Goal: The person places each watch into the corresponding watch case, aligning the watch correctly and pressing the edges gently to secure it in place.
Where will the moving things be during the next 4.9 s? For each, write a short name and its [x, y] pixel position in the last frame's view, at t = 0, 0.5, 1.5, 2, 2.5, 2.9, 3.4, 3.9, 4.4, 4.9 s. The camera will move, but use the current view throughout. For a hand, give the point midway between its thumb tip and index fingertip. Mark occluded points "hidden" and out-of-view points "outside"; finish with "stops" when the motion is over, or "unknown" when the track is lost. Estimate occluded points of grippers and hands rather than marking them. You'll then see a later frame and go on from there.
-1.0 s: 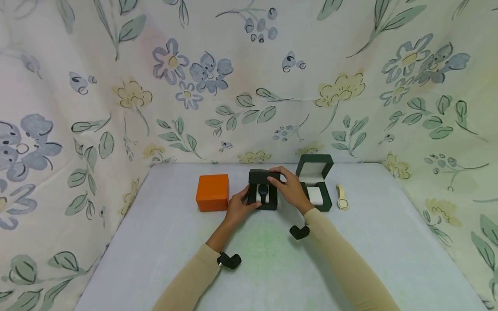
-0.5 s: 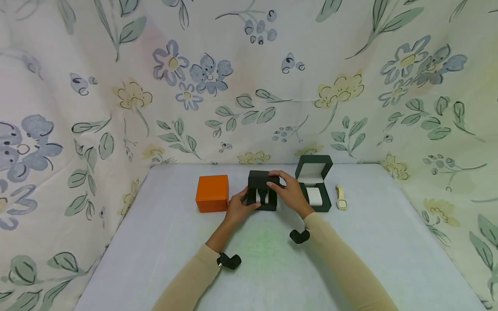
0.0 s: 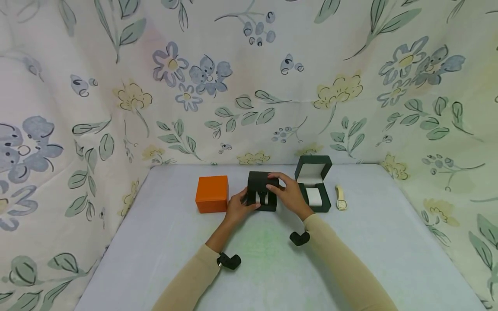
left hand: [253, 194] [252, 194] [253, 195] [253, 195] [253, 196] [253, 196] [252, 195] [252, 193] [258, 187] [273, 186]
right hand: [267, 182] [267, 188] [266, 194] [266, 196] [266, 197] [266, 197] [266, 198] [267, 198] [280, 192] [312, 187]

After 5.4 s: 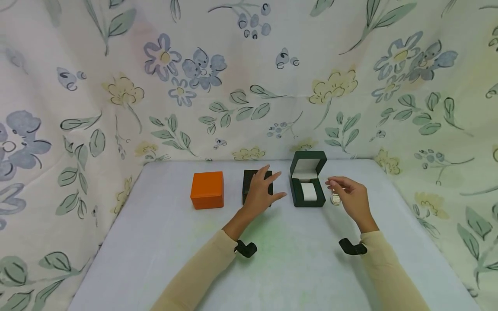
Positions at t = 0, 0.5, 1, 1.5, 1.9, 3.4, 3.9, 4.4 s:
left hand: [283, 184] [291, 185] [296, 183] [299, 182] [302, 185] [306, 193] stops
right hand: [330, 182] [344, 183] [347, 184] [348, 187] [341, 191] [336, 200] stops

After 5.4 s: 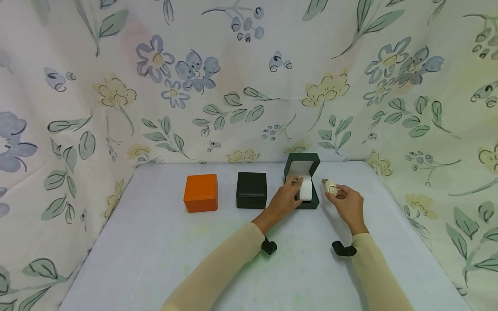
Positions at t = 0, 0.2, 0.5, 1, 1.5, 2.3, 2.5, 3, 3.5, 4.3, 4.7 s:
white watch cushion: [306, 189] [307, 187] [303, 185] [293, 184] [283, 188] [269, 188] stops
gold watch with cream strap: [331, 188] [332, 185] [330, 181] [319, 180] [302, 182] [280, 184] [278, 184] [278, 183] [276, 184] stops
left hand: [303, 189] [304, 187] [300, 184] [289, 183] [280, 186] [269, 188] stops
right hand: [332, 191] [332, 187] [331, 183] [319, 180] [300, 182] [277, 185] [276, 186] [277, 186] [277, 185] [275, 190] [275, 191]

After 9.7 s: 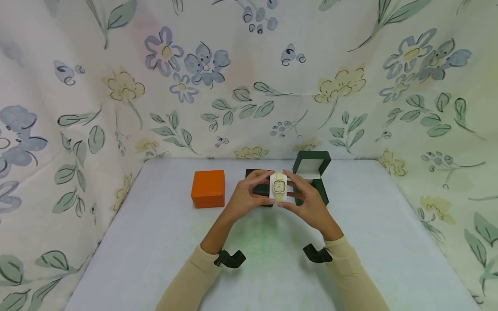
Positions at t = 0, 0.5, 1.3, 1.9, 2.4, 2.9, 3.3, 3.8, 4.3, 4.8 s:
white watch cushion: [278, 187] [283, 188] [298, 188] [305, 186] [310, 185] stops
gold watch with cream strap: [279, 187] [284, 187] [299, 187] [306, 183] [311, 182] stops
left hand: [275, 186] [278, 187] [293, 187] [300, 185] [305, 184] [308, 185] stops
right hand: [282, 188] [287, 189] [301, 189] [308, 186] [313, 185] stops

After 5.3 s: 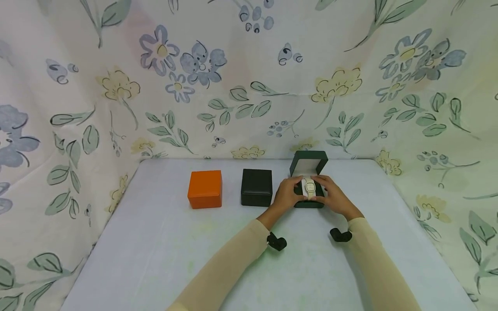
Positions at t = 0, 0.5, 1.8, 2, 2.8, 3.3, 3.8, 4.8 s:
left hand: [305, 187] [303, 189] [297, 193] stops
right hand: [312, 188] [328, 173] [316, 151] [317, 153] [319, 162] [320, 168] [322, 176] [320, 189]

